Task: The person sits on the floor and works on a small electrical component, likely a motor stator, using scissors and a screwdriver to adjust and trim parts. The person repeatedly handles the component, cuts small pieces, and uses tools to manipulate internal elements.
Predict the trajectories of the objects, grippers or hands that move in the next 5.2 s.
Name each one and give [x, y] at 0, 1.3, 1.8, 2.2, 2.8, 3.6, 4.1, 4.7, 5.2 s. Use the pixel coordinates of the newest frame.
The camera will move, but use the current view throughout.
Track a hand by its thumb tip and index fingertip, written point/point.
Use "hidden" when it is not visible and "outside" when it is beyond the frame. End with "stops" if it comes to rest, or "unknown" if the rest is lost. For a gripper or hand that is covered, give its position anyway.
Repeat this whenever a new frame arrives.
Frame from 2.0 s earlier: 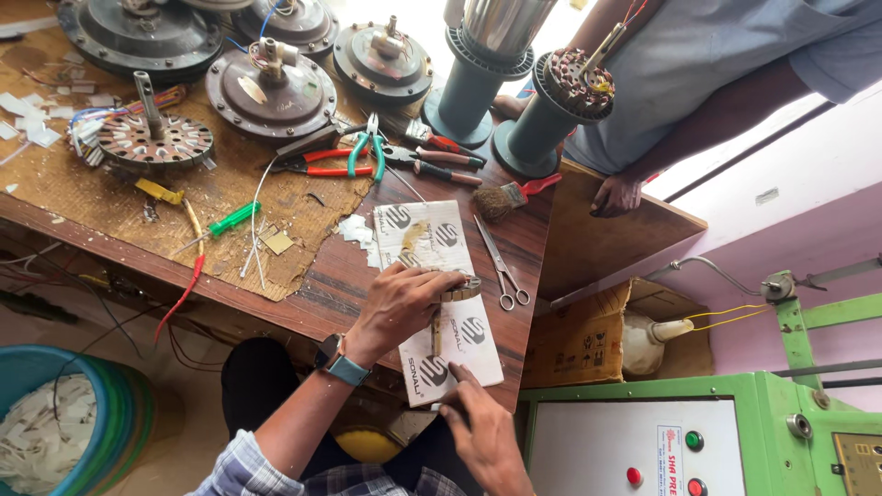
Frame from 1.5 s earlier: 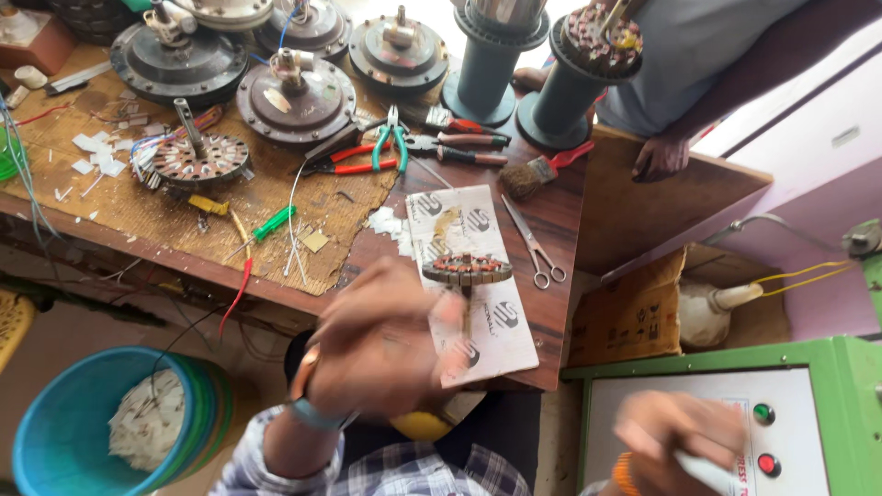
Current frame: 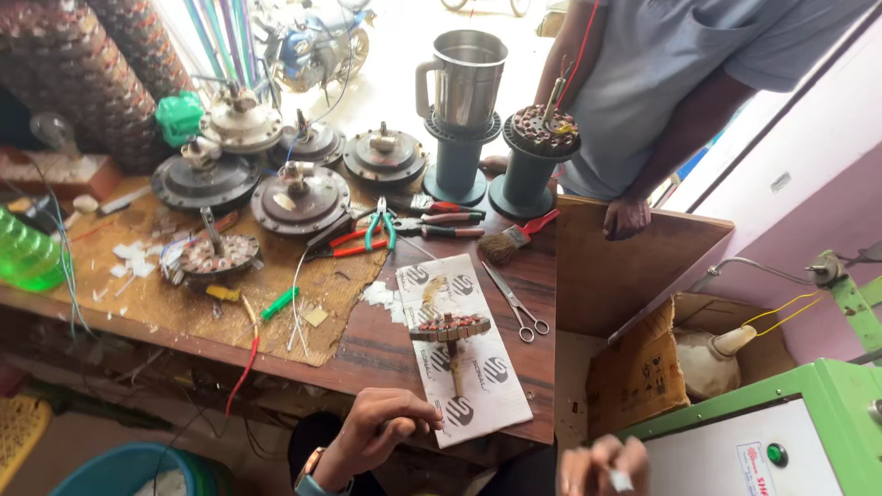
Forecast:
copper-wound stator with shaft: [449, 329] [442, 345] [438, 345] [444, 346] [438, 346] [448, 335] [449, 336] [449, 340] [444, 349]
small white insulation paper piece: [620, 481] hidden [463, 363] [464, 365] [471, 358] [481, 349] [462, 345] [457, 344] [503, 317]
left hand: [424, 414]/[437, 412] [447, 351]/[446, 331] [446, 360]/[441, 331] [457, 353]/[457, 331] [447, 354]/[453, 326] [450, 351]/[445, 331] [457, 351]/[444, 339] [454, 352]/[444, 341] [453, 362]/[461, 335]
right hand: [632, 446]/[628, 446] [479, 381]/[484, 378] [458, 369]/[459, 365] [463, 365]/[470, 365] [456, 364]/[460, 364] [479, 345]/[485, 343] [470, 342]/[468, 342] [464, 347]/[465, 342] [507, 318]/[511, 315]

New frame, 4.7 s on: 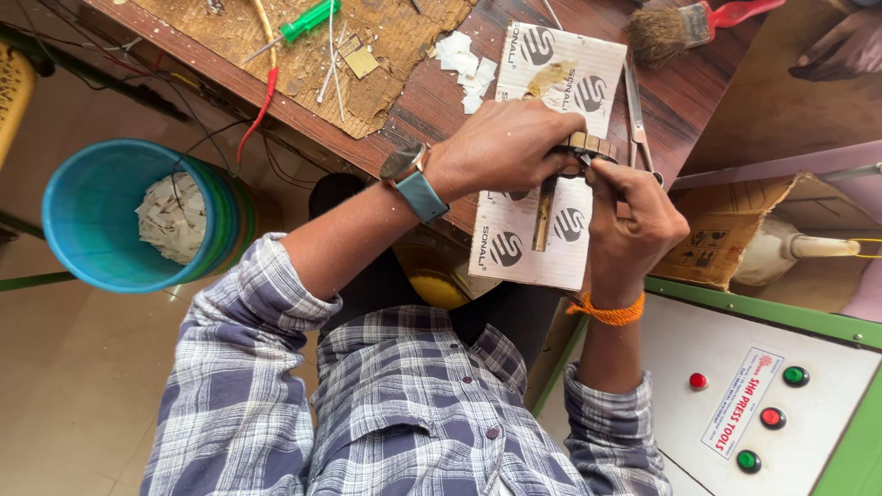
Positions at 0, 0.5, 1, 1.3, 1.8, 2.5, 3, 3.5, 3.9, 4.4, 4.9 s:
copper-wound stator with shaft: [575, 149] [570, 162] [550, 140] [549, 143] [556, 152] [569, 148] [565, 133] [568, 146] stops
small white insulation paper piece: [586, 160] [682, 146] [593, 82] [606, 86] [628, 92] [665, 103] [634, 132] [608, 155] [589, 173] [585, 155] [588, 161]
left hand: [569, 163]/[558, 142] [566, 181]/[596, 146] [520, 175]/[552, 147] [524, 180]/[549, 143] [533, 182]/[559, 117] [553, 163]/[574, 124] [548, 153]/[561, 111] [570, 162]/[589, 122] [571, 151]/[575, 122] [574, 155]/[578, 120] [580, 166]/[582, 127]
right hand: [594, 167]/[601, 161] [691, 150]/[697, 147] [599, 79]/[609, 80] [591, 84]/[607, 84] [604, 92]/[613, 94] [664, 115]/[661, 118] [576, 177]/[590, 179] [569, 180]/[583, 183] [590, 172]/[602, 172] [592, 160]/[601, 157] [592, 164]/[600, 158]

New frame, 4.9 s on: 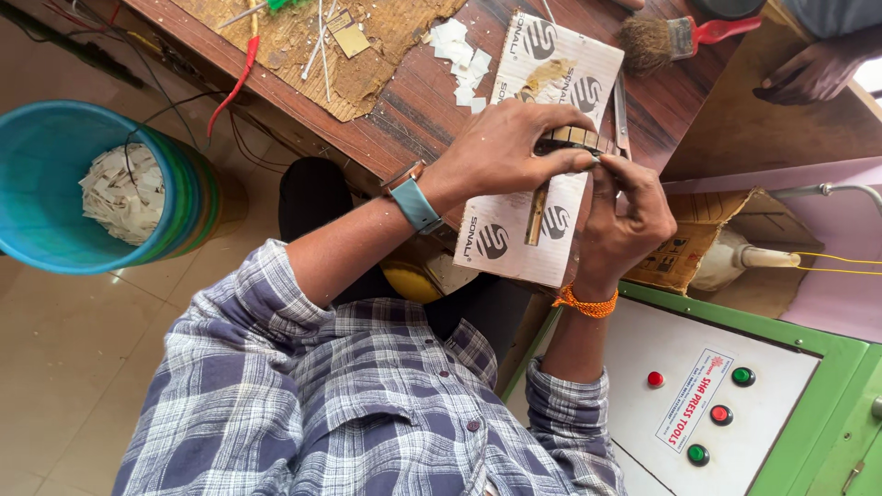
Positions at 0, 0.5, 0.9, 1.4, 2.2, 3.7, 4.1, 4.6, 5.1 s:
copper-wound stator with shaft: [573, 145] [576, 144] [579, 147] [580, 147] [583, 143] [578, 131] [575, 137] [558, 180] [558, 175]
left hand: [589, 162]/[591, 124] [573, 158]/[579, 136] [579, 161]/[563, 144] [582, 158]/[562, 143] [578, 159]/[563, 141] [576, 147]/[568, 130] [569, 151]/[564, 132] [546, 201]/[569, 161] [547, 199]/[561, 151]
right hand: [599, 160]/[608, 155] [596, 161]/[604, 158] [601, 162]/[602, 158] [599, 165]/[599, 160] [598, 166]/[598, 162] [601, 154]/[593, 143] [594, 160]/[586, 150] [561, 193]/[589, 150] [550, 195]/[579, 151]

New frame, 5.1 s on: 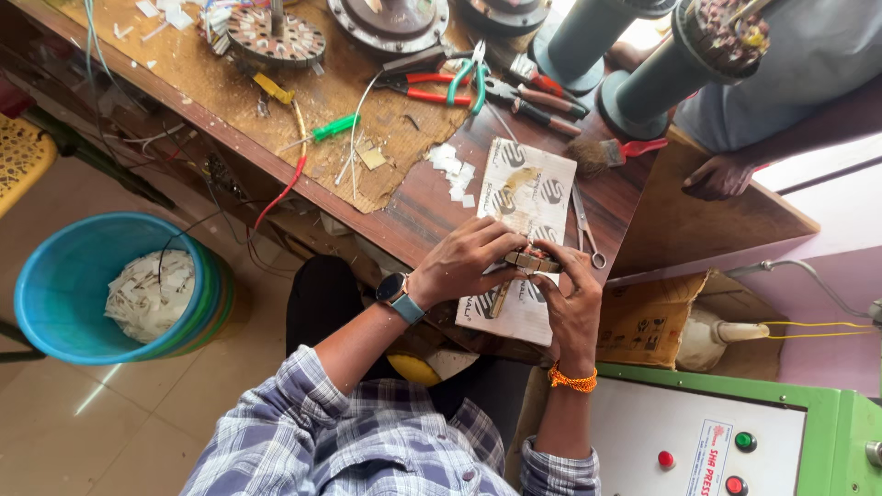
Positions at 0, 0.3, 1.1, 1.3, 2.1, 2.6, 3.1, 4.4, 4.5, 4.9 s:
copper-wound stator with shaft: [528, 260] [518, 252] [549, 209] [549, 200] [576, 218] [600, 226] [585, 229] [552, 276] [557, 277] [566, 237]
steel scissors: [582, 225] [582, 225] [582, 225] [582, 225] [582, 225] [582, 225] [582, 225] [582, 225] [582, 225] [586, 243]
left hand: [522, 280]/[527, 241] [520, 283]/[520, 245] [526, 280]/[523, 240] [525, 281]/[517, 248] [531, 281]/[526, 245] [519, 274]/[552, 243] [523, 277]/[539, 235] [570, 251]/[588, 237] [569, 267]/[599, 233] [448, 210]/[431, 180]
right hand: [524, 277]/[542, 241] [522, 280]/[539, 252] [527, 277]/[545, 248] [531, 280]/[539, 253] [535, 276]/[554, 247] [534, 273]/[550, 237] [534, 271]/[544, 240] [571, 256]/[582, 238] [566, 262]/[580, 245] [589, 266]/[602, 265]

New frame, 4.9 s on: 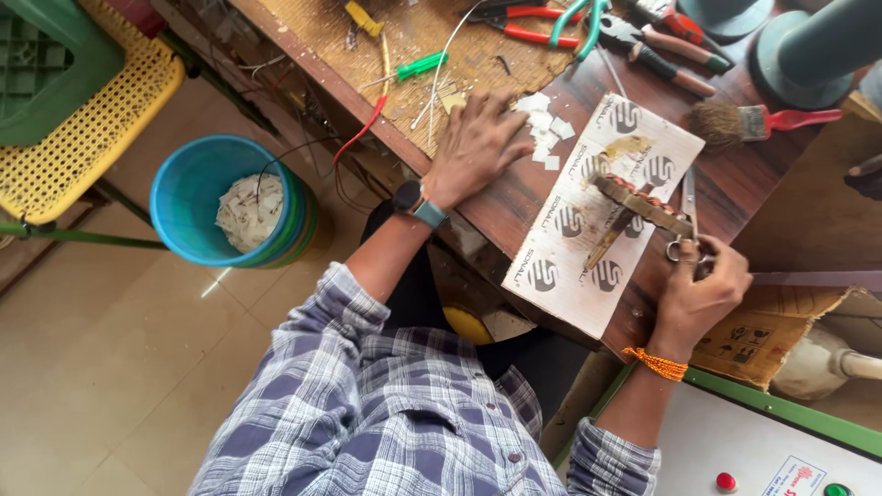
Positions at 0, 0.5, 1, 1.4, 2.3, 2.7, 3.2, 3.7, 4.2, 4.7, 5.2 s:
steel scissors: [689, 214] [688, 231] [726, 274] [636, 286] outside [699, 298] [597, 280] [592, 278] [589, 279] [584, 283] [584, 294]
small white insulation paper piece: hidden [500, 163] [472, 186] [466, 215] [520, 230] [588, 203] [614, 231] [602, 240] [598, 243] [591, 242] [592, 251]
left hand: [531, 150]/[519, 115] [494, 200]/[494, 163] [472, 187]/[469, 178] [454, 215]/[461, 207] [516, 225]/[523, 214] [573, 199]/[589, 189] [608, 227]/[615, 223] [600, 230]/[599, 231] [599, 230]/[599, 231] [593, 230]/[589, 236] [593, 236]/[590, 244]
right hand: [685, 239]/[702, 241] [675, 277]/[697, 258] [690, 309]/[720, 270] [600, 344]/[602, 327] [778, 347]/[790, 328] [622, 353]/[638, 312] [549, 356]/[545, 300] [549, 352]/[545, 306] [545, 355]/[540, 309] [548, 351]/[541, 315] [552, 360]/[543, 317]

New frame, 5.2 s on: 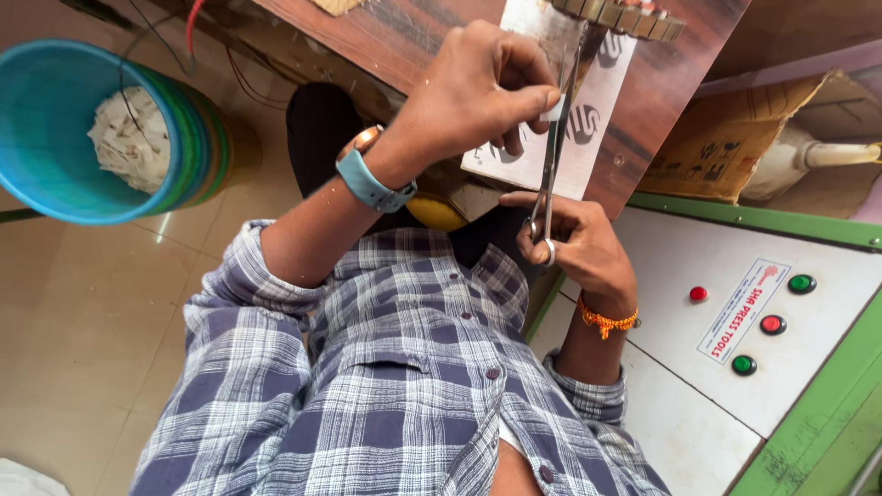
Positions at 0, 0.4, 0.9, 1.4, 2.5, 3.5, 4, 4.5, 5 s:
steel scissors: [551, 163] [551, 159] [548, 157] [565, 173] [564, 153] [566, 170] [565, 158] [561, 161] [693, 146]
small white insulation paper piece: [553, 110] [552, 108] [548, 110] [555, 77] [578, 105] [574, 113] [572, 111] [567, 110] [527, 75]
left hand: [551, 88]/[548, 101] [549, 85]/[547, 97] [544, 89]/[542, 98] [545, 64]/[547, 68] [578, 92]/[578, 93] [577, 93]/[571, 94] [576, 86]/[572, 96] [572, 85]/[565, 94] [520, 93]/[527, 53]
right hand: [526, 255]/[509, 203] [524, 257]/[506, 201] [519, 256]/[505, 205] [531, 245]/[525, 215] [525, 259]/[503, 198] [531, 263]/[518, 205] [528, 258]/[513, 198] [521, 245]/[515, 210] [637, 196]/[653, 159]

